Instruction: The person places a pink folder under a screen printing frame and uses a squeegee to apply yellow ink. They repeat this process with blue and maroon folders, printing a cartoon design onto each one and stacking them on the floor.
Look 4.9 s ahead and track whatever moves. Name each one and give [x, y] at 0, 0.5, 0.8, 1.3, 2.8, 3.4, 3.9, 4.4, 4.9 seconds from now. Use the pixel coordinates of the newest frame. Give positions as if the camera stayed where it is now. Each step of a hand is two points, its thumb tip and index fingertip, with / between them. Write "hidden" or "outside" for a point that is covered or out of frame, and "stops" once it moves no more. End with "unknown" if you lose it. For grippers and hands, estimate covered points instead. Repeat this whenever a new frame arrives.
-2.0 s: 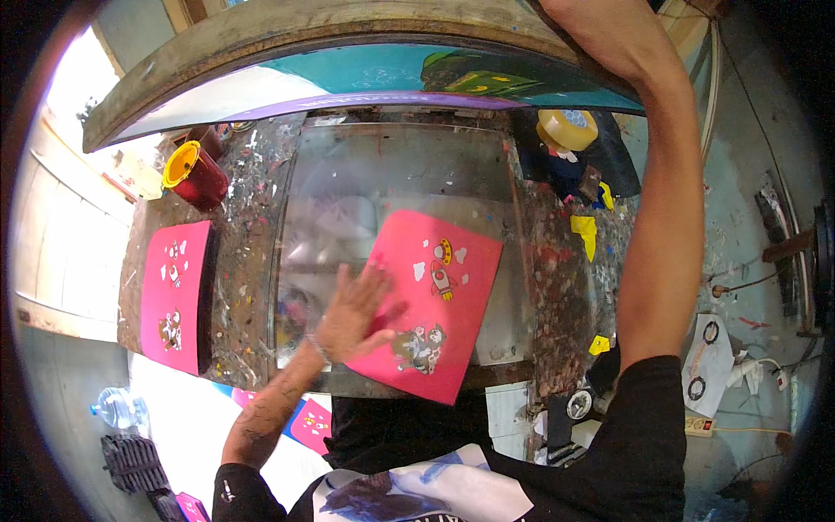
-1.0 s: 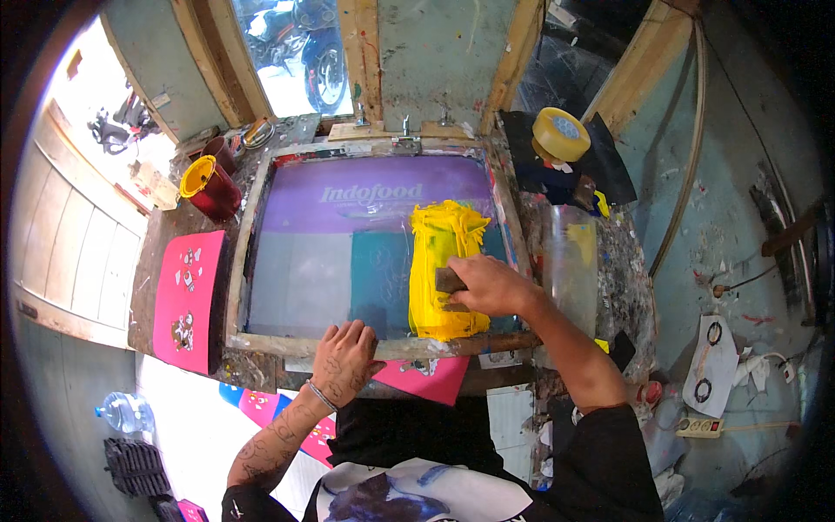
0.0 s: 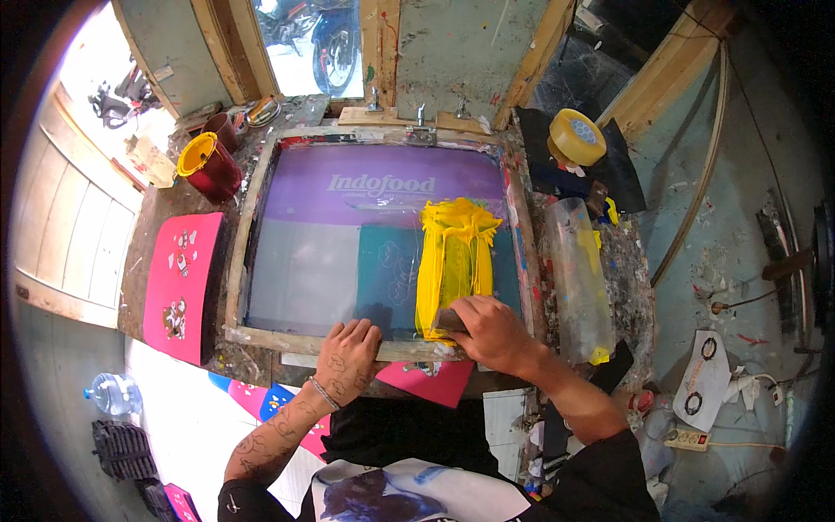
wooden screen printing frame: [384, 243] [386, 241] [386, 243] [384, 241] [398, 226] [347, 105] [408, 76] hidden hidden
small squeegee: [451, 320] [461, 224] [474, 320] [469, 206] [474, 310] hidden hidden hidden hidden
clear plastic alignment sheet: [579, 278] [579, 278] [579, 278] [579, 278] [579, 278] [579, 278] [579, 278] [579, 278] [523, 284]
pink cartoon folder: [431, 378] [431, 378] [431, 378] [431, 378] [431, 378] [346, 326] [289, 369] [325, 471] [373, 480]
left hand: [385, 365]/[375, 342] [385, 366]/[377, 340] [383, 367]/[376, 343] [385, 367]/[374, 343] [378, 349]/[364, 304] [330, 385]/[320, 356] [268, 413]/[271, 409] [350, 493]/[346, 492] [343, 488]/[340, 495]
right hand: [453, 329]/[456, 315] [459, 238]/[467, 219] [485, 318]/[482, 308] [471, 217]/[474, 201] [451, 327]/[494, 304] [522, 25]/[568, 65] [589, 32]/[595, 45] unknown

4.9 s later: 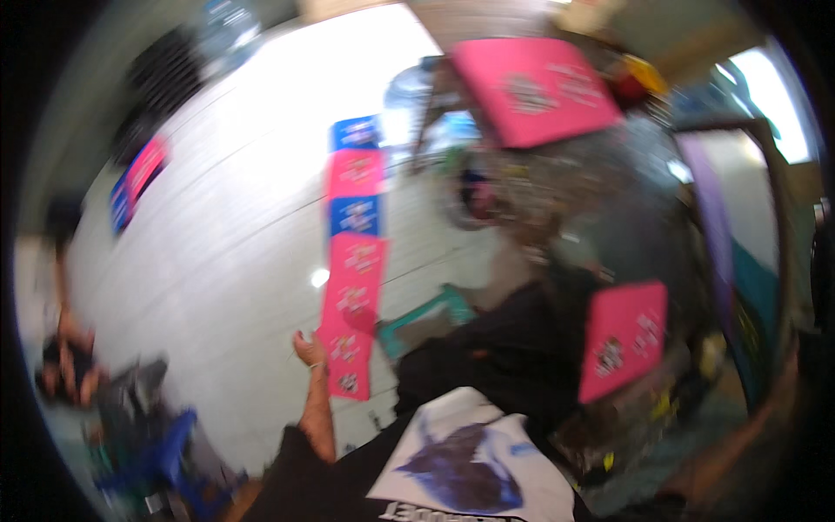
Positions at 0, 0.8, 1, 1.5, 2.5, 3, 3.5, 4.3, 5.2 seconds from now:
wooden screen printing frame: hidden [777, 287] [774, 281] [772, 281] [768, 277] [731, 295] [651, 273] [640, 272] [753, 259]
small squeegee: hidden hidden hidden hidden hidden [735, 353] [645, 336] [657, 312] [772, 335]
clear plastic alignment sheet: [637, 361] [623, 328] [615, 326] [614, 324] [621, 323] [636, 353] [648, 382] stops
pink cartoon folder: [624, 339] [620, 328] [611, 326] [611, 328] [623, 332] [603, 367] [603, 367] [603, 367] [620, 315]
left hand: [315, 336]/[303, 337] [590, 308]/[618, 289] [576, 306]/[611, 286] [578, 305]/[610, 283] [599, 320]/[626, 299] [690, 280]/[713, 274] [583, 323]/[603, 308] [574, 329]/[591, 310] [566, 334]/[585, 310]

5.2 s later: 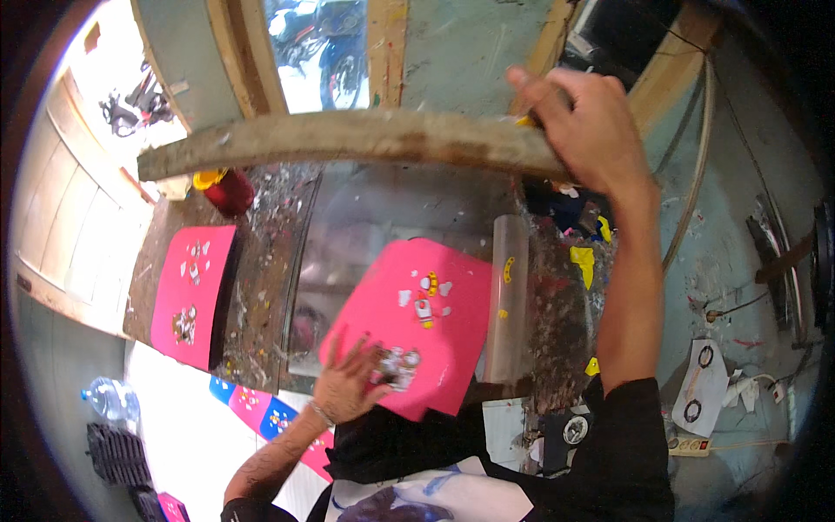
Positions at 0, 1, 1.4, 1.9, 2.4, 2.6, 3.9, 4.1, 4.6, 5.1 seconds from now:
wooden screen printing frame: [372, 141] hidden hidden [409, 111] [431, 107] [419, 103] [416, 114] [406, 113] [384, 256] [386, 262]
small squeegee: [541, 111] hidden hidden hidden hidden hidden hidden hidden [460, 340] [456, 296]
clear plastic alignment sheet: [506, 300] [506, 300] [506, 300] [506, 300] [466, 302] [441, 309] [438, 307] [547, 282] [594, 312] [594, 312]
pink cartoon folder: [407, 324] [292, 476] [422, 512] hidden hidden hidden hidden hidden hidden hidden
pink cartoon folder: [472, 326] [472, 326] [472, 326] [472, 326] [437, 323] [427, 323] [431, 322] [425, 387] stops
left hand: [387, 391]/[381, 356] [320, 511]/[314, 505] outside [358, 413]/[341, 389] [418, 362]/[419, 323] [373, 358]/[375, 301] [425, 360]/[421, 302] [567, 358]/[565, 296] [380, 370]/[372, 347] [382, 376]/[374, 354]

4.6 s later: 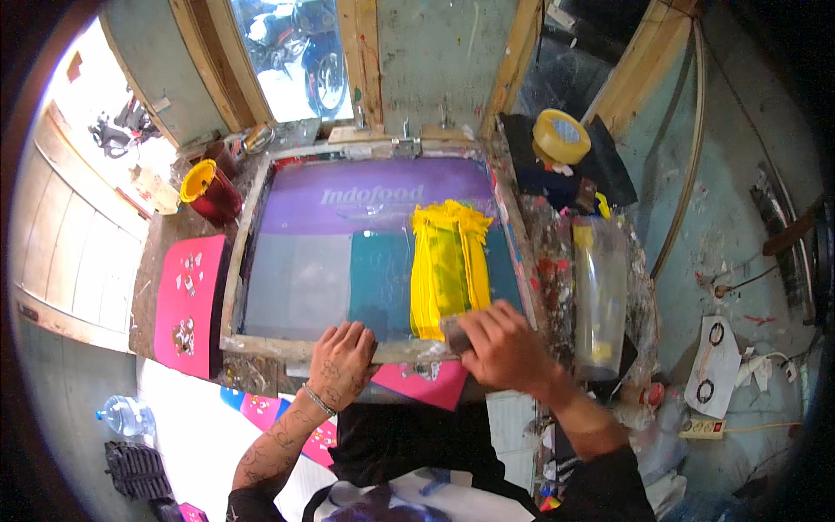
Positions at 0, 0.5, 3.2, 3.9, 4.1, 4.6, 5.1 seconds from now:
wooden screen printing frame: [376, 251] [380, 257] [419, 70] [441, 56] [464, 87] [368, 97] [383, 88]
small squeegee: [457, 333] [454, 287] hidden hidden hidden hidden hidden
clear plastic alignment sheet: [598, 298] [598, 298] hidden hidden hidden [441, 301] [443, 299]
pink cartoon folder: [424, 382] [424, 382] [262, 447] [239, 417] stops
left hand: [379, 367]/[369, 345] [383, 372]/[374, 351] [266, 459]/[280, 462] [343, 452]/[348, 457] [313, 421]/[308, 419] [381, 350]/[381, 301] [382, 350]/[380, 298]
right hand: [465, 344]/[467, 317] [469, 286]/[463, 275] [597, 33]/[617, 54] [589, 22]/[586, 17] [626, 44]/[614, 31] outside/[524, 37] outside/[543, 34]

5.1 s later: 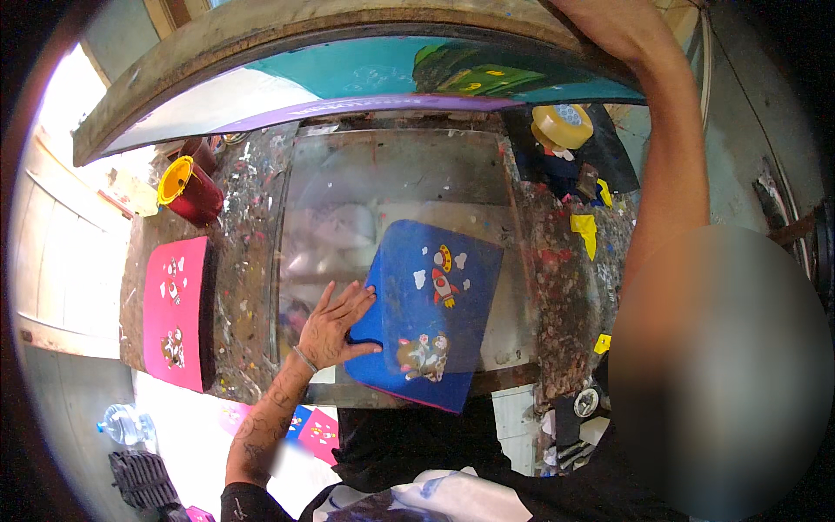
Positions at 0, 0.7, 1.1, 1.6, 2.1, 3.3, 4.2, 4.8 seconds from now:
wooden screen printing frame: [372, 68] [365, 84] [362, 82] [364, 78] [368, 252] [371, 254] [317, 100] [322, 97]
small squeegee: hidden hidden hidden hidden [455, 315] [445, 331] hidden hidden
clear plastic alignment sheet: [437, 294] [438, 296] [436, 297] [543, 249] [444, 303] stops
blue cartoon folder: [425, 313] [426, 316] [425, 314] [431, 388] [431, 388] [431, 388] [396, 331] [332, 356]
pink cartoon folder: hidden hidden hidden hidden hidden hidden [461, 307] [386, 379]
left hand: [377, 351]/[371, 296] [375, 352]/[371, 296] [378, 349]/[373, 295] [554, 334]/[541, 246] [383, 373]/[372, 349] [389, 379]/[376, 349] [353, 404]/[344, 371] [303, 413]/[298, 417]
right hand: outside/[569, 11] outside/[567, 11] outside/[566, 9] outside/[551, 24] [465, 328]/[466, 303] [455, 329]/[453, 321] outside/[541, 22] outside/[538, 16]

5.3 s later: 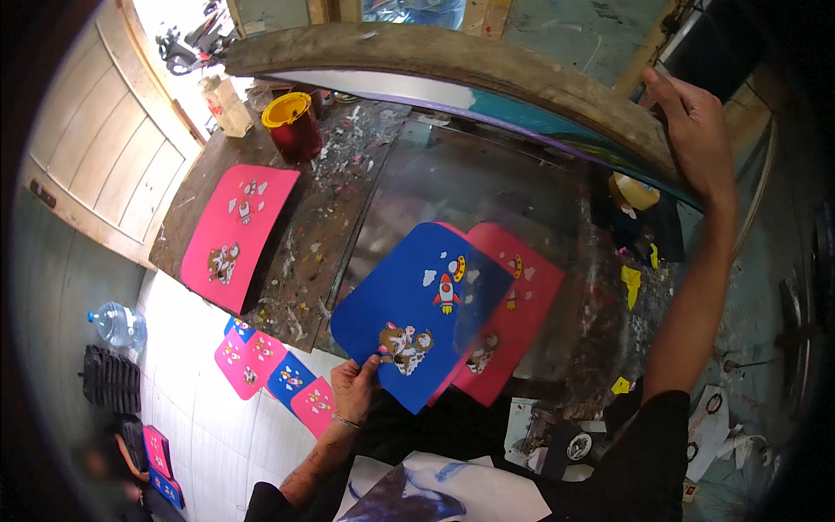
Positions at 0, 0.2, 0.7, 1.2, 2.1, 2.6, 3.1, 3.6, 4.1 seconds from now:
wooden screen printing frame: [483, 94] [480, 93] [487, 93] [487, 90] [480, 92] [518, 84] [545, 80] [543, 66] [535, 97]
blue cartoon folder: [417, 313] [431, 315] [453, 307] [413, 305] [319, 267] [287, 439] [270, 410] [249, 381] [249, 381]
maroon cartoon folder: hidden hidden hidden hidden [396, 321] [352, 320] stops
pink cartoon folder: [450, 365] [464, 367] [501, 237] [478, 310] stops
left hand: [375, 357]/[382, 360] [388, 354]/[394, 358] [409, 345]/[404, 358] [351, 316]/[350, 325] [274, 321]/[279, 317] [281, 478]/[280, 473] [278, 424]/[285, 427] [295, 446]/[300, 448] [294, 377]/[287, 369]
right hand: [643, 75]/[659, 108] [642, 75]/[660, 106] [637, 76]/[655, 106] [639, 75]/[652, 100] [646, 71]/[653, 91] unknown

